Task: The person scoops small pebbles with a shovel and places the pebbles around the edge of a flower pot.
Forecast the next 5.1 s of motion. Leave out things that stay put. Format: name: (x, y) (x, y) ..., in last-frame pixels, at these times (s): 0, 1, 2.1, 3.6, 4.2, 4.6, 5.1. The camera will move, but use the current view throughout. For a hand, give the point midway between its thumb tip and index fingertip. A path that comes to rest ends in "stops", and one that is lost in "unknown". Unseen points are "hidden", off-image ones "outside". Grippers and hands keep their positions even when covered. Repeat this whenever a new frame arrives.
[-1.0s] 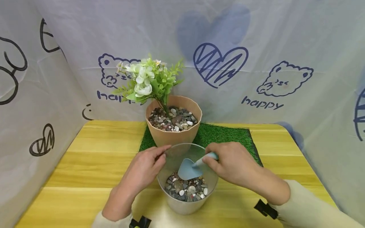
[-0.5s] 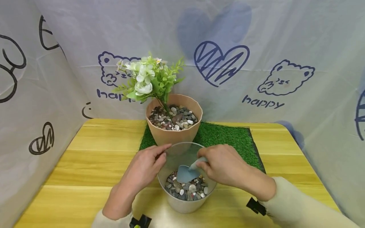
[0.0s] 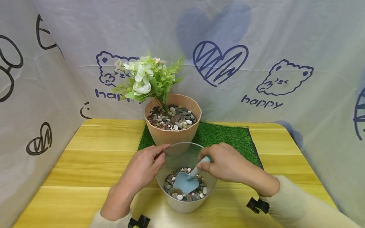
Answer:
light blue shovel: (192, 176) (192, 181) (202, 172) (191, 183) (197, 180) (203, 176) (219, 130)
scoop of small gray pebbles: hidden hidden hidden (175, 195) (173, 191) (177, 187) (191, 130)
right hand: (197, 163) (202, 163) (205, 164) (199, 168) (214, 163) (221, 160) (237, 121)

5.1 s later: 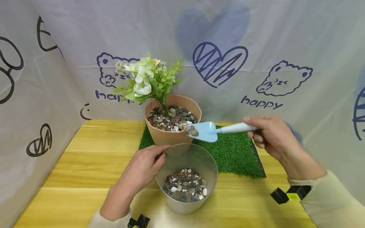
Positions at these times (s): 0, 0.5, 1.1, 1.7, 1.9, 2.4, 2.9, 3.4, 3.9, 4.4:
light blue shovel: (220, 130) (213, 103) (213, 107) (190, 169) (187, 172) (190, 177) (191, 182) (191, 182) (191, 185) (193, 178)
scoop of small gray pebbles: (191, 130) (195, 106) hidden hidden hidden hidden hidden hidden hidden hidden
right hand: (237, 121) (221, 100) (224, 106) (196, 162) (191, 166) (196, 167) (196, 169) (198, 170) (196, 171) (204, 160)

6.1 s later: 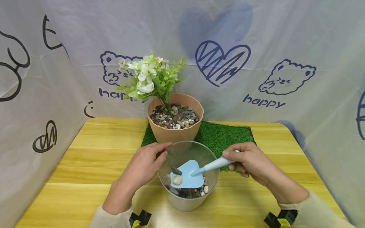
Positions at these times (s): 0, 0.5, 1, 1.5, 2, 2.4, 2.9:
light blue shovel: (203, 170) (215, 144) (221, 107) (220, 107) (222, 109) (228, 115) (245, 155)
scoop of pale and dark pebbles: (177, 177) (187, 146) (196, 111) hidden hidden hidden hidden
right hand: (219, 154) (233, 132) (231, 101) (230, 103) (234, 105) (243, 111) (258, 151)

